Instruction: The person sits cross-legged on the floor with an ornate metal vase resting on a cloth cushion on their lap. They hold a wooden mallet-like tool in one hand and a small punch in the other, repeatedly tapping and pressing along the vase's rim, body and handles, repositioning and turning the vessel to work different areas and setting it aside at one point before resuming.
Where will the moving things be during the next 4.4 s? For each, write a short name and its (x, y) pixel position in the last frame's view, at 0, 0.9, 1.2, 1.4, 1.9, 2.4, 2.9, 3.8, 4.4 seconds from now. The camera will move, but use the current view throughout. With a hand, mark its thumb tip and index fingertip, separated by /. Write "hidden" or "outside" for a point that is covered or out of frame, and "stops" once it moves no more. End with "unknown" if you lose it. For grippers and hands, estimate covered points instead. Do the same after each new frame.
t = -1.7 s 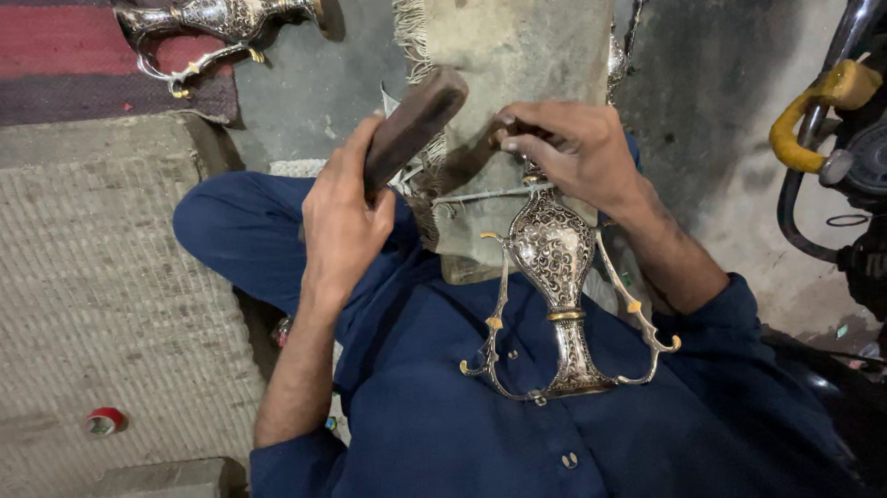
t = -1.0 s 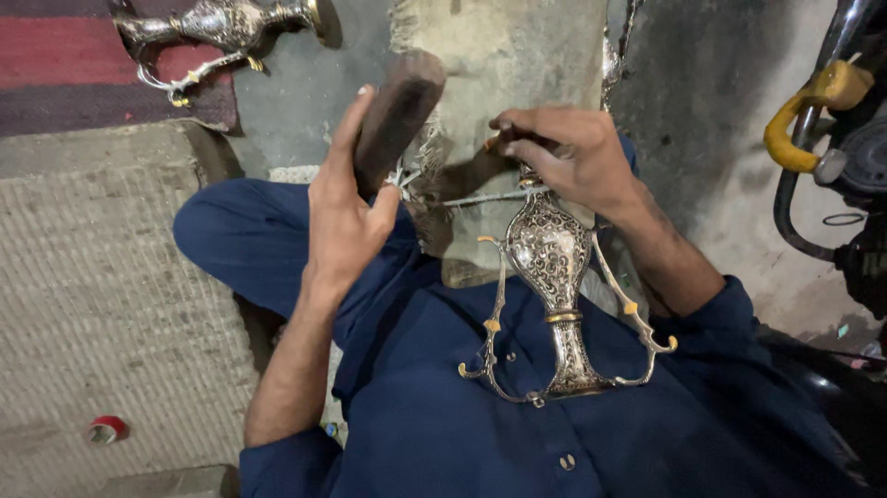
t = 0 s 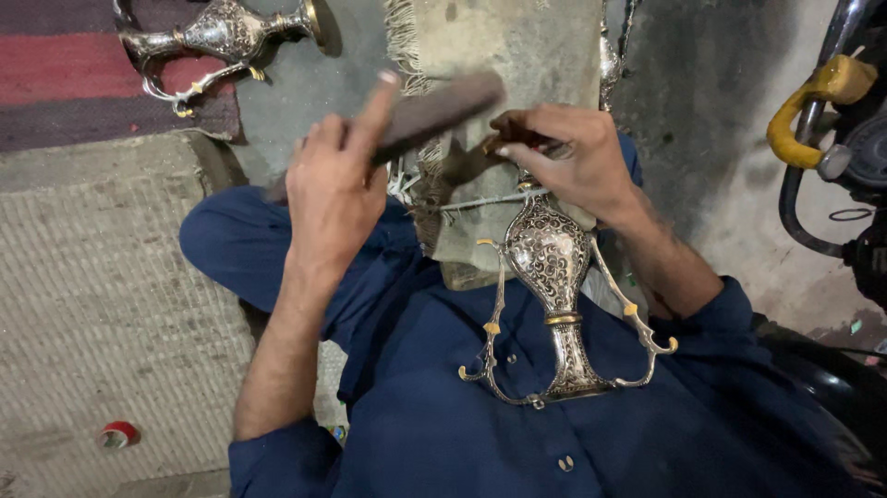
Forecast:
ornate two-handled metal vase: (549, 257) (549, 257) (549, 257) (549, 257) (549, 257) (549, 257) (549, 257) (549, 257) (549, 209)
dark wooden mallet stick: (391, 134) (377, 86) (390, 109) (364, 116) (388, 109) (415, 94) (382, 105) (389, 209) (402, 227)
small metal punch: (510, 133) (517, 129) (551, 110) (540, 122) (526, 126) (525, 124) (522, 117) hidden hidden
left hand: (374, 162)/(386, 77) (385, 143)/(375, 49) (369, 154)/(382, 70) (394, 169)/(364, 93) (375, 165)/(363, 113) (388, 156)/(392, 54) (367, 126)/(409, 46) (425, 180)/(419, 143) (489, 100)/(479, 81)
right hand: (505, 151)/(502, 124) (506, 145)/(507, 117) (536, 125)/(536, 100) (530, 144)/(530, 108) (517, 143)/(517, 108) (516, 143)/(516, 112) (516, 140)/(519, 105) (622, 252)/(595, 262) (634, 254)/(594, 244)

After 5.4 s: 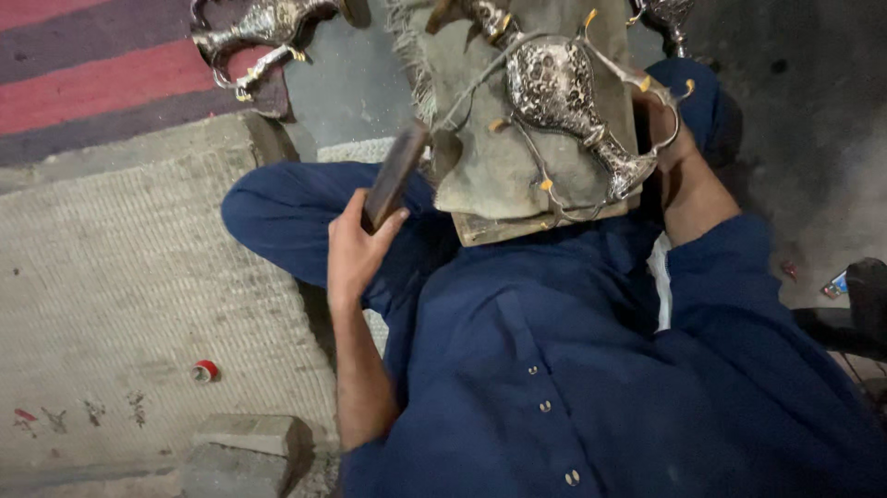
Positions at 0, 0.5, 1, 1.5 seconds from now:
ornate two-handled metal vase: (554, 90) (554, 90) (563, 68) (571, 47)
dark wooden mallet stick: (388, 187) (438, 268) stops
left hand: (405, 213)/(384, 206) (431, 104)/(411, 77) unknown
right hand: (630, 95)/(608, 71) (587, 87)/(574, 68) (579, 83)/(571, 68) (579, 74)/(577, 63)

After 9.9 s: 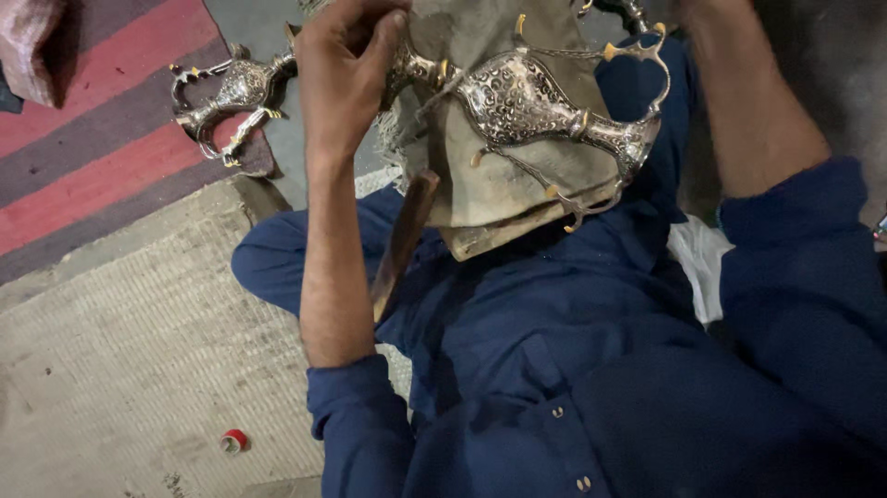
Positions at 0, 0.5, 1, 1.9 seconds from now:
ornate two-handled metal vase: (518, 101) (496, 48) (463, 46) (476, 51)
grey rope: (441, 94) (568, 110) (542, 133) hidden
left hand: (397, 20)/(398, 8) (378, 81)/(381, 72) (476, 178)/(451, 152) (464, 152)/(474, 112)

